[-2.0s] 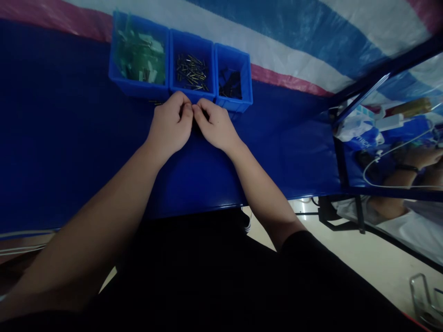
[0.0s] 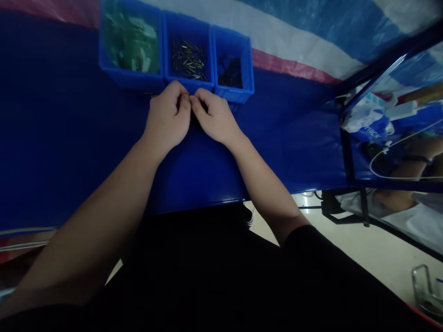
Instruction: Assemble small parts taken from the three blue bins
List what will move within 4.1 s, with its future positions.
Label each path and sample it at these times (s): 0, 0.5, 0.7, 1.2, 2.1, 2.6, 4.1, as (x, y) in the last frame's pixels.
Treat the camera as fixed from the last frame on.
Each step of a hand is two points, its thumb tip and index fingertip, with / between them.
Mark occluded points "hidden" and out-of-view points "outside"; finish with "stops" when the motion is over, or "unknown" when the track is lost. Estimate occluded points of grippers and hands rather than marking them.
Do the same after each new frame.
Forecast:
left hand: (190, 94)/(188, 103) (190, 95)/(189, 104) (191, 95)/(190, 105) (189, 89)/(188, 101) (190, 88)/(191, 91) (183, 82)/(181, 99) (182, 81)/(185, 92)
right hand: (187, 94)/(197, 111) (187, 94)/(196, 111) (186, 95)/(197, 112) (188, 90)/(197, 108) (193, 83)/(196, 102) (187, 92)/(187, 93) (188, 84)/(191, 87)

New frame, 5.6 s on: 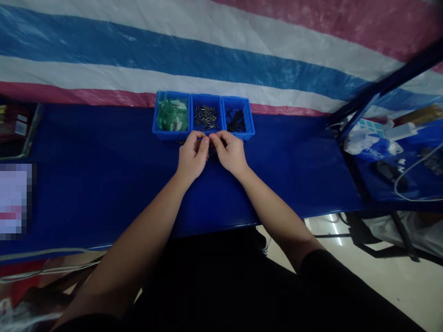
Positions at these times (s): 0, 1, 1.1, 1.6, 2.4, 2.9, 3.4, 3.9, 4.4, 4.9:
left hand: (208, 138)/(208, 141) (203, 135)/(205, 149) (204, 136)/(205, 143) (205, 136)/(206, 152) (200, 134)/(205, 149) (201, 135)/(205, 149) (202, 135)/(205, 149) (203, 136)/(204, 150) (212, 143)/(209, 141) (205, 136)/(205, 144)
right hand: (211, 134)/(212, 144) (207, 140)/(208, 144) (208, 139)/(211, 148) (209, 133)/(212, 149) (214, 128)/(212, 137) (214, 130)/(212, 138) (208, 154)/(208, 154) (209, 143)/(204, 140) (212, 133)/(214, 135) (208, 137)/(208, 135)

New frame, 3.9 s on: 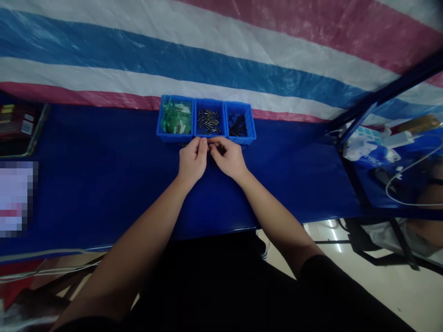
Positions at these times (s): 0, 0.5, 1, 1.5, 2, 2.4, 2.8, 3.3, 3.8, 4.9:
left hand: (205, 140)/(206, 153) (214, 146)/(211, 145) (207, 140)/(207, 148) (210, 143)/(209, 142) (209, 142)/(208, 143) (207, 141)/(207, 145) (209, 143)/(209, 138) (207, 141)/(208, 143) (211, 142)/(210, 140) (214, 147)/(212, 142)
right hand: (211, 147)/(207, 144) (215, 137)/(216, 139) (211, 141)/(210, 139) (213, 139)/(214, 147) (213, 141)/(211, 137) (211, 143)/(211, 142) (214, 140)/(213, 146) (211, 144)/(210, 139) (214, 139)/(213, 146) (214, 140)/(213, 146)

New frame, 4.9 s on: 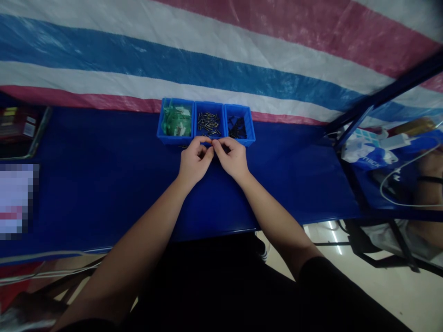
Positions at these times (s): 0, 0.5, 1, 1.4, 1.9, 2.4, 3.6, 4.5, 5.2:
left hand: (214, 149)/(212, 144) (211, 146)/(212, 141) (207, 142)/(209, 143) (207, 142)/(209, 144) (208, 143)/(208, 141) (209, 144)/(209, 142) (208, 144)/(209, 145) stops

